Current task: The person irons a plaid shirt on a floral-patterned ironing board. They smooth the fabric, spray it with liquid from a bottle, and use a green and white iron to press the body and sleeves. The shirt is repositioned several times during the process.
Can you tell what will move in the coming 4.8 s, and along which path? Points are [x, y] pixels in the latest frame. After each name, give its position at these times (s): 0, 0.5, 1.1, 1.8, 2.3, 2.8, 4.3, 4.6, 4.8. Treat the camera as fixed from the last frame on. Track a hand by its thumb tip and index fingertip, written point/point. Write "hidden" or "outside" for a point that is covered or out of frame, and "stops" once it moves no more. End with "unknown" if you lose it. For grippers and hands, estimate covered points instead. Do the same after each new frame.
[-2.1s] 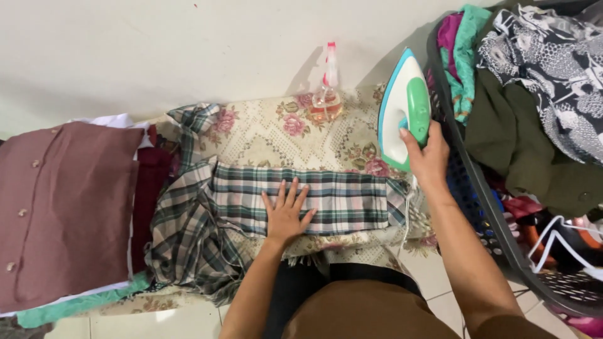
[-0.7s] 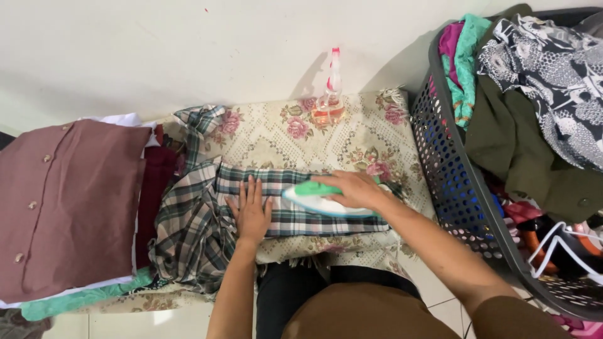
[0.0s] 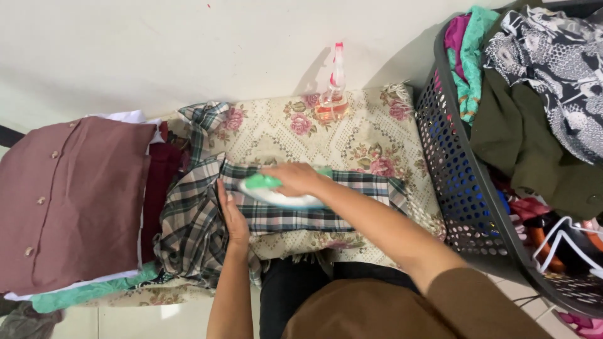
green and white iron: [285, 189] [373, 195] [358, 205] [383, 176] [395, 113] [408, 137] [397, 105] stops
plaid shirt: [240, 205] [240, 205] [240, 205] [240, 205] [240, 205] [240, 205] [291, 212] [288, 208] [279, 208]
left hand: [229, 196]/[219, 181] [305, 197]/[297, 172] [277, 191]/[266, 173] [304, 199]/[293, 178] [303, 199]/[293, 178] [303, 199]/[293, 178] [391, 222]/[387, 199] [303, 245]/[290, 211] [256, 225]/[257, 217]
right hand: [273, 194]/[257, 174] [371, 196]/[357, 172] [354, 205]/[347, 178] [380, 160]/[391, 147] [403, 124]/[423, 114] [405, 149]/[418, 140] [449, 174]/[452, 170] [374, 205]/[369, 194] [369, 205]/[362, 193]

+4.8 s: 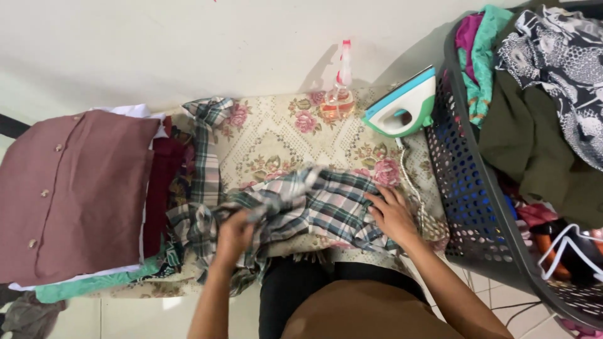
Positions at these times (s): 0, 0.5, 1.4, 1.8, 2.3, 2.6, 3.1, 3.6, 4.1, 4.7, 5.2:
green and white iron: [403, 106] [403, 106] [377, 139] [333, 175] [307, 162] [331, 167] [354, 176] [352, 175] [314, 155] [307, 159] [308, 163]
plaid shirt: [281, 207] [274, 187] [271, 192] [269, 189] [266, 187] [265, 188] [267, 192] [268, 193] [262, 191] stops
left hand: [257, 224]/[259, 215] [248, 123]/[241, 113] [303, 182]/[301, 161] [255, 155]/[256, 133] [263, 148]/[249, 124] [310, 221]/[314, 224] [293, 242]/[300, 232] [300, 225]/[305, 223] [316, 230]/[318, 213] stops
right hand: [371, 207]/[365, 194] [377, 207]/[375, 190] [389, 147]/[395, 123] [327, 167]/[327, 151] [293, 153]/[296, 137] [320, 163]/[321, 152] [339, 190]/[352, 177] [336, 174]/[346, 158] [298, 145]/[298, 129] [291, 147]/[292, 130] [293, 153]/[292, 134]

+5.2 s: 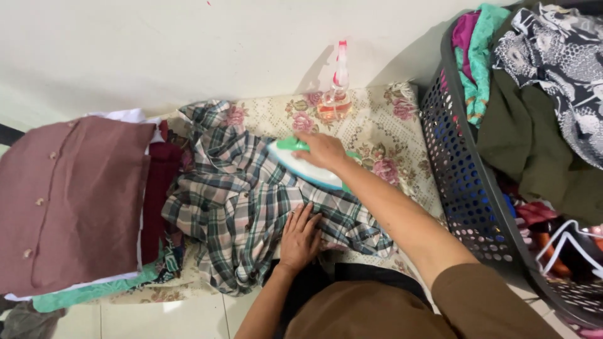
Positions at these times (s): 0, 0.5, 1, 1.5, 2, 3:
green and white iron: [309, 165] [328, 178] [352, 181] [348, 185] [331, 167] [387, 118]
left hand: [320, 232]/[320, 215] [320, 233]/[321, 215] [303, 223]/[294, 206] [304, 223]/[290, 204] [319, 230]/[317, 213] [318, 230]/[317, 215]
right hand: [294, 155]/[292, 137] [316, 174]/[313, 157] [337, 181]/[352, 171] [334, 187]/[352, 179] [310, 156]/[328, 152] [394, 130]/[407, 119]

